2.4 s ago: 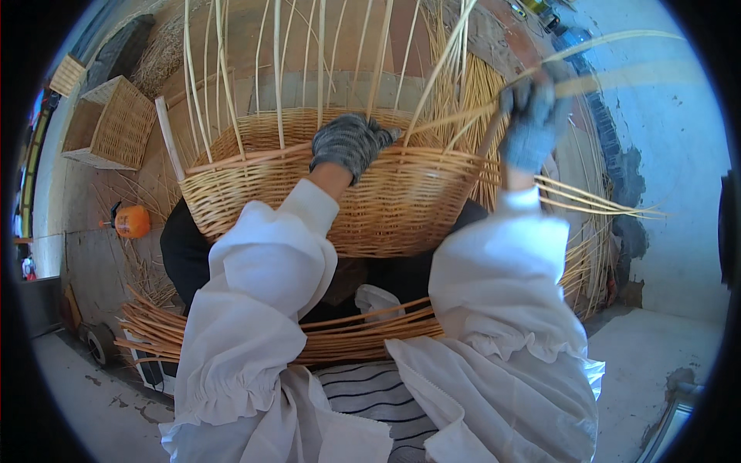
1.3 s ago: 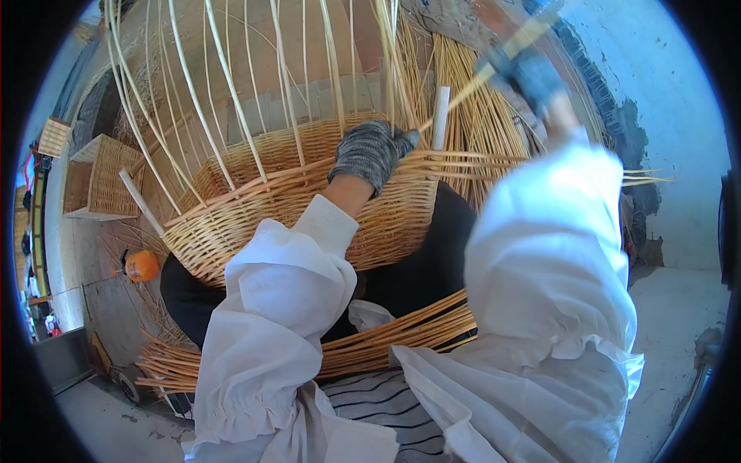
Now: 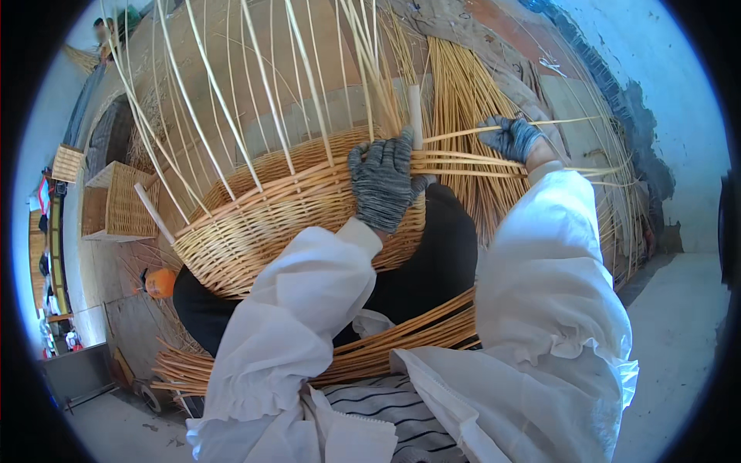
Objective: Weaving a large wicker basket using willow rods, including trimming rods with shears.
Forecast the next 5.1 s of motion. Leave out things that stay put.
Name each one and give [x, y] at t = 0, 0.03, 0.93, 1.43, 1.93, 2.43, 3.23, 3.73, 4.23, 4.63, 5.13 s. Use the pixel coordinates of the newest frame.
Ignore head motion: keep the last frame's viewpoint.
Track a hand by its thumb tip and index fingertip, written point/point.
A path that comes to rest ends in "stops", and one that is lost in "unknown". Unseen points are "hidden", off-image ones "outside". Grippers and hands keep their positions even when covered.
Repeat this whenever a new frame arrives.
large unfinished wicker basket: [295, 214] [297, 212] [297, 223] [316, 215] [367, 197] [315, 228] [303, 217] [303, 217] [303, 217] [300, 223] [308, 224]
bundle of orange willow rods: [359, 357] [359, 357] [359, 357] [359, 357] [359, 357] [359, 357] [267, 358] [253, 366] stops
long willow rod: [498, 127] [499, 126] [571, 187] [256, 162] hidden hidden hidden hidden hidden hidden hidden
long willow rod: hidden hidden hidden hidden hidden hidden hidden hidden [187, 348] [122, 263] [178, 286]
left hand: [432, 169]/[403, 130] [433, 166]/[404, 131] [530, 183]/[520, 173] [265, 151]/[267, 146] [433, 63]/[456, 31] [211, 267]/[187, 253] [207, 369]/[195, 352] [194, 359]/[192, 348] [188, 333]/[187, 326] [170, 213]/[193, 206] [195, 193]/[213, 192]
right hand: [499, 112]/[491, 114] [498, 116]/[491, 115] [404, 110]/[406, 108] [401, 148]/[414, 123] [413, 125]/[424, 128] [456, 117]/[455, 110] [308, 366]/[301, 351] [310, 364]/[299, 347] [171, 363]/[182, 332] [112, 267]/[140, 255] [190, 265]/[178, 256]

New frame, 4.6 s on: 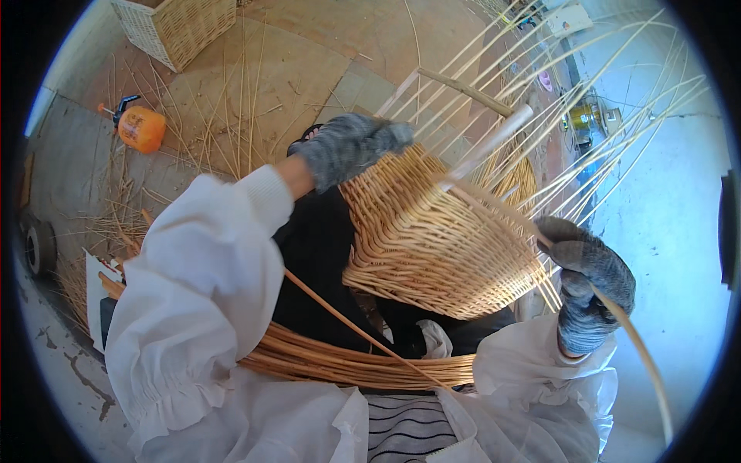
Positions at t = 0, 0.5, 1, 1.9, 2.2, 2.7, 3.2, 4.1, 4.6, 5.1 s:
large unfinished wicker basket: [434, 237] [414, 233] [458, 245] [454, 243] [458, 248] [438, 246] [435, 238] [422, 234] [440, 245] [424, 241]
long willow rod: [562, 255] [488, 283] [449, 337] [482, 307] [503, 312] [522, 238] [548, 229] [533, 232] [556, 242] [563, 214]
left hand: [403, 135]/[405, 146] [425, 143]/[424, 155] [477, 91]/[486, 158] [452, 85]/[474, 157] [447, 77]/[472, 152] [471, 175]/[448, 164] [436, 197]/[436, 177] [508, 180]/[490, 166] [453, 167]/[425, 165] [481, 203]/[454, 189]
right hand: [568, 254]/[533, 243] [447, 244]/[449, 225] [403, 308]/[416, 275] [424, 229]/[433, 195] [443, 272]/[456, 239] [501, 207]/[483, 203] [539, 219]/[534, 206] [527, 222]/[516, 232] [540, 224]/[532, 220] [555, 199]/[562, 186]

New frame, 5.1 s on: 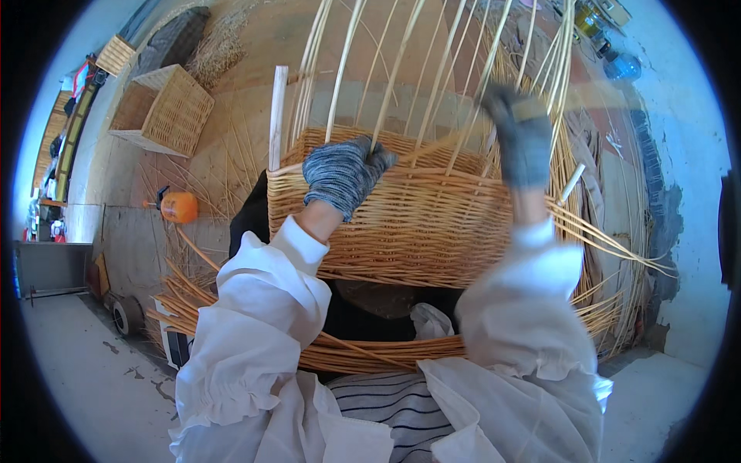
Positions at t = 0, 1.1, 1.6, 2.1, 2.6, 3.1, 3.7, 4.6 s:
large unfinished wicker basket: [399, 214] [415, 215] [423, 220] [411, 211] [403, 204] [410, 205] [418, 214] [418, 259]
long willow rod: [509, 113] [528, 88] [585, 175] [554, 107] [546, 99] [578, 152] hidden hidden
wooden crossbar stick: [298, 75] [298, 75] hidden hidden hidden hidden hidden [372, 263]
left hand: [389, 154]/[366, 153] [469, 157]/[446, 151] [492, 172]/[448, 145] [513, 176]/[489, 142] [520, 212]/[515, 164] [527, 200]/[514, 168] [516, 169]/[512, 131] [224, 399]/[164, 370]
right hand: [481, 101]/[488, 82] [516, 87]/[540, 56] [554, 197]/[564, 180] [549, 106]/[547, 90] [536, 107]/[538, 81] [603, 162]/[598, 139] [593, 218]/[581, 212] [545, 368]/[546, 344]

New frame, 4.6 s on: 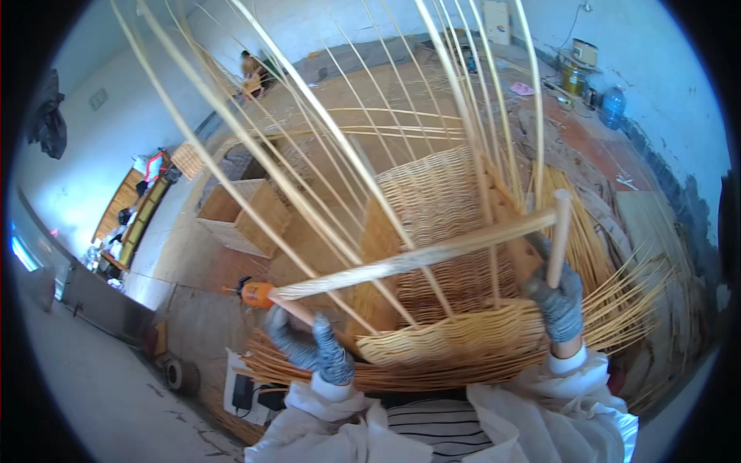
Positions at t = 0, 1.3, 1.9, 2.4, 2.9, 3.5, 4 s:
large unfinished wicker basket: [446, 266] [432, 271] [435, 274] [435, 274] [435, 274] [438, 254] [441, 245]
wooden crossbar stick: [417, 257] [430, 184] [552, 162] hidden hidden hidden hidden
long willow rod: hidden hidden hidden [445, 317] [532, 226] [537, 217] [552, 232]
left hand: [324, 321]/[283, 307] [366, 183]/[369, 184] [347, 204]/[341, 199] [341, 334]/[341, 327] [440, 253]/[447, 243] [457, 240]/[453, 216] [376, 198]/[382, 204]
right hand: [525, 282]/[530, 281] [484, 185]/[487, 164] [544, 192]/[547, 196] [469, 344]/[459, 343] [539, 217]/[535, 219] [556, 210]/[550, 213] [563, 221]/[558, 222]

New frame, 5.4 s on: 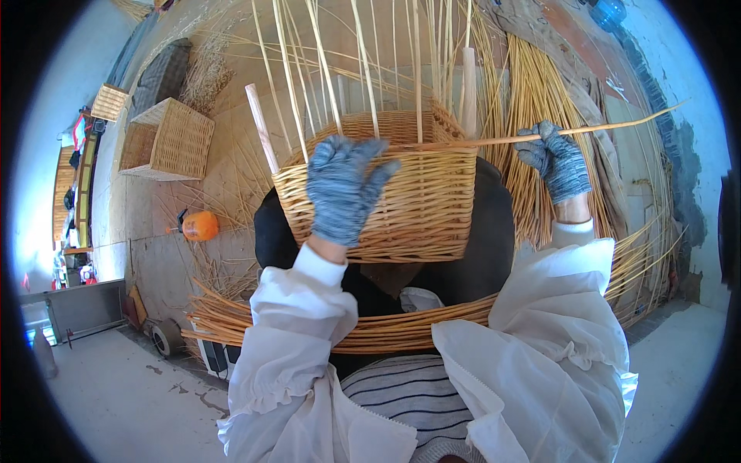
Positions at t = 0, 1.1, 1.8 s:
long willow rod: [533, 137] [550, 128] [476, 38]
left hand: [386, 160]/[376, 152] [420, 148]/[399, 112] [428, 123]/[426, 145]
right hand: [545, 124]/[535, 127] [539, 125]/[528, 127] [473, 6]/[464, 6]

